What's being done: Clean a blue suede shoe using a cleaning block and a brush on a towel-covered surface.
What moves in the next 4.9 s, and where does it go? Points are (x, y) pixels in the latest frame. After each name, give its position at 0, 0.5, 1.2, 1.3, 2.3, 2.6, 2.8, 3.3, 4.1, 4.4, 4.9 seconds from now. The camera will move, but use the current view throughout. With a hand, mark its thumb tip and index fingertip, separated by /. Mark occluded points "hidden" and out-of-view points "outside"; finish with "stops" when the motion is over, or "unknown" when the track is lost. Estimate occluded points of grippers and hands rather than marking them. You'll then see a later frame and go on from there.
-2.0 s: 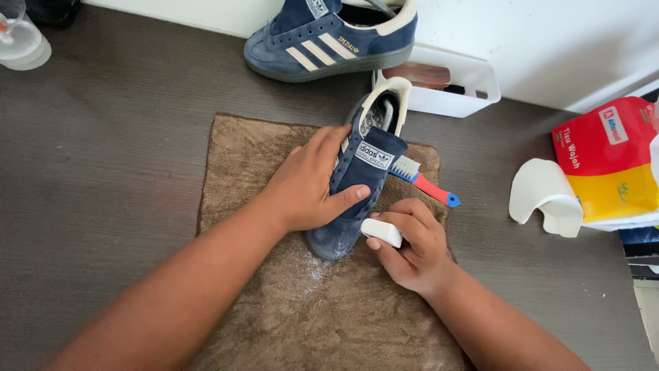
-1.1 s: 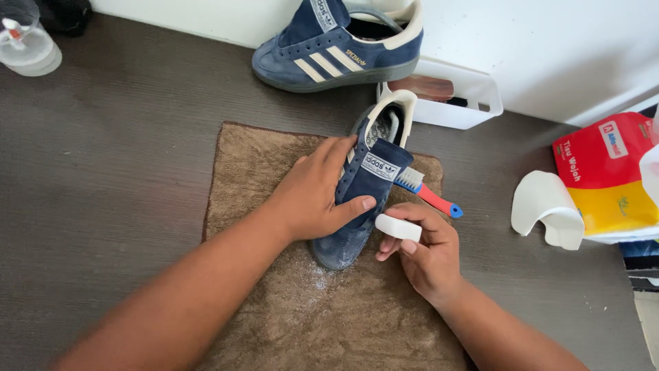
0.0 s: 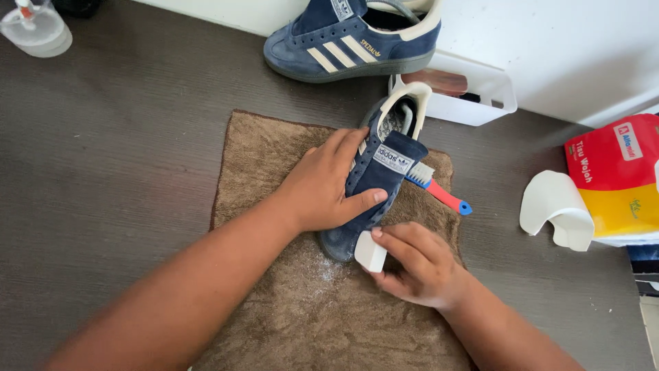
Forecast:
white cleaning block: (370, 251) (383, 246) (365, 258) (379, 242) (368, 252) (365, 255) (389, 229) (388, 229) (371, 249) (369, 251) (355, 265)
right hand: (373, 269)/(378, 235) (371, 261)/(395, 230) (361, 268)/(379, 239) (369, 260)/(392, 230) (357, 271)/(380, 238) (356, 274)/(377, 242) (378, 248)/(401, 218) (378, 244)/(403, 214) (365, 268)/(380, 236) (364, 272)/(383, 239) (351, 279)/(362, 251)

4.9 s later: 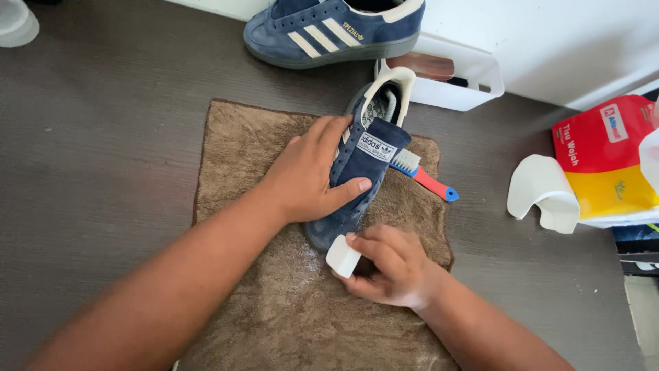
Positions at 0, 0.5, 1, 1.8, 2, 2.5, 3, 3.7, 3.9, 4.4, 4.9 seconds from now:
white cleaning block: (343, 256) (359, 235) (378, 214) (368, 236) (362, 240) (364, 229) (375, 213) (354, 240) (376, 212) (378, 209) (366, 226)
left hand: (369, 181)/(352, 116) (368, 181)/(352, 118) (368, 177)/(349, 116) (365, 176)/(338, 116) (362, 178)/(338, 121) stops
right hand: (340, 269)/(350, 240) (351, 258)/(371, 223) (366, 231)/(390, 201) (361, 253)/(373, 219) (357, 255)/(366, 224) (355, 247)/(373, 216) (368, 229)/(387, 198) (347, 256)/(362, 225) (365, 230)/(389, 196) (368, 225)/(389, 192) (360, 244)/(374, 213)

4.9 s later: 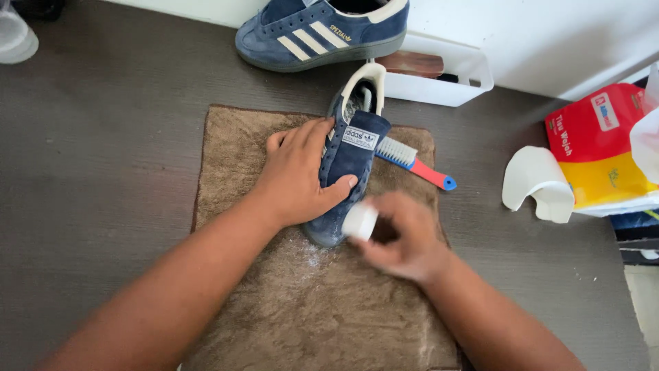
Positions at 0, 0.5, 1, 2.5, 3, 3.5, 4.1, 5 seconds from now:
white cleaning block: (359, 222) (354, 229) (361, 216) (348, 232) (364, 212) (352, 235) (349, 231) (343, 229)
right hand: (354, 240)/(366, 208) (351, 242)/(361, 209) (354, 237)/(374, 203) (341, 248)/(355, 216) (355, 228)/(375, 191) (347, 255)/(361, 216) (354, 248)/(347, 215) (347, 242)/(342, 207)

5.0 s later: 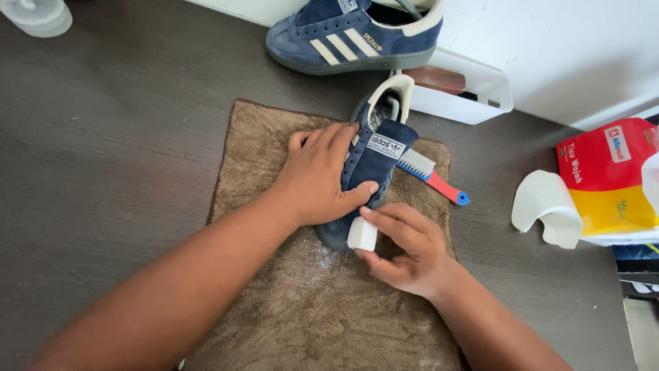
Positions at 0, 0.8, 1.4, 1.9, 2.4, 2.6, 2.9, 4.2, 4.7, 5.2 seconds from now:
white cleaning block: (361, 235) (366, 235) (379, 229) (368, 241) (374, 229) (370, 237) (384, 220) (361, 243) (365, 236) (384, 216)
right hand: (364, 248)/(363, 213) (363, 253)/(367, 212) (387, 250)/(389, 213) (360, 259)/(375, 223) (367, 248)/(388, 216) (364, 250)/(376, 221) (380, 236)/(401, 212) (353, 257)/(373, 232) (354, 256)/(379, 229) (373, 228)/(396, 205)

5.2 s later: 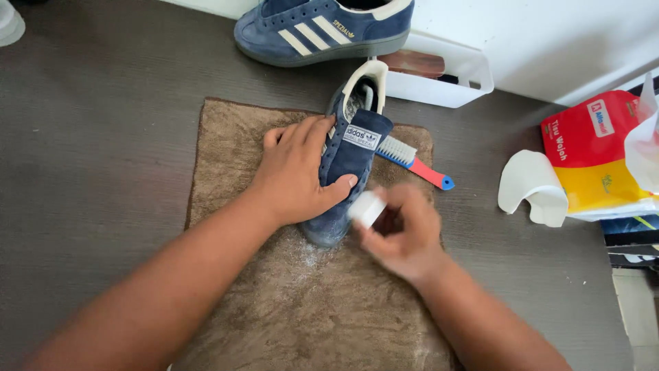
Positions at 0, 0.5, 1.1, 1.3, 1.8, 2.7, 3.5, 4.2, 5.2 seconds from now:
blue suede sneaker: (348, 155) (348, 154) (348, 153) (348, 154) (347, 156) (349, 153) (348, 154) (345, 154) (321, 113)
white cleaning block: (367, 209) (367, 208) (363, 215) (356, 224) (343, 241) (359, 217) (341, 239) (386, 213) (379, 213)
red and blue brush: (414, 164) (414, 164) (414, 164) (414, 164) (414, 164) (414, 164) (414, 164) (414, 164) (402, 157)
left hand: (351, 174)/(334, 118) (351, 174)/(333, 119) (351, 174)/(332, 119) (349, 174)/(334, 119) (351, 179)/(334, 119) (352, 173)/(336, 118) (352, 173)/(335, 117) (340, 103)/(324, 97) (309, 77)/(309, 25)
right hand: (357, 222)/(379, 196) (359, 220)/(381, 190) (354, 232)/(378, 207) (349, 242)/(372, 210) (333, 258)/(351, 226) (350, 234)/(373, 203) (338, 256)/(343, 221) (376, 227)/(389, 195) (411, 175)/(414, 156)

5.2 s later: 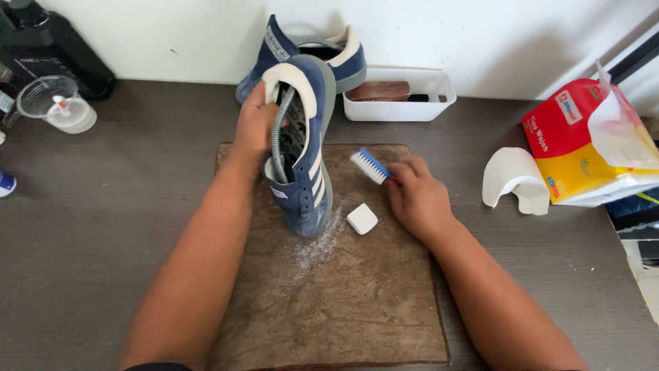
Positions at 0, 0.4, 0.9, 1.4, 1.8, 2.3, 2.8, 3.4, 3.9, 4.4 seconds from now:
blue suede sneaker: (302, 146) (299, 149) (289, 146) (289, 143) (278, 132) (255, 174) (274, 283) (288, 275) (285, 287) (292, 288)
red and blue brush: (379, 171) (351, 205) (328, 231) (339, 217) (356, 201) (372, 194) (374, 209) (330, 250) (365, 203) (371, 227)
left hand: (285, 121)/(283, 84) (283, 120)/(279, 82) (271, 115)/(266, 78) (265, 110)/(271, 83) (259, 112)/(258, 80) (245, 187)/(250, 134) (101, 295)/(239, 259) (275, 289)/(284, 246) (266, 301)/(283, 258) (262, 300)/(282, 262)
right hand: (389, 185)/(387, 169) (355, 220)/(350, 190) (344, 240)/(332, 224) (347, 228)/(346, 202) (358, 213)/(364, 186) (341, 221)/(364, 185) (359, 230)/(356, 199) (345, 267)/(337, 230) (381, 225)/(380, 203) (388, 253)/(387, 236)

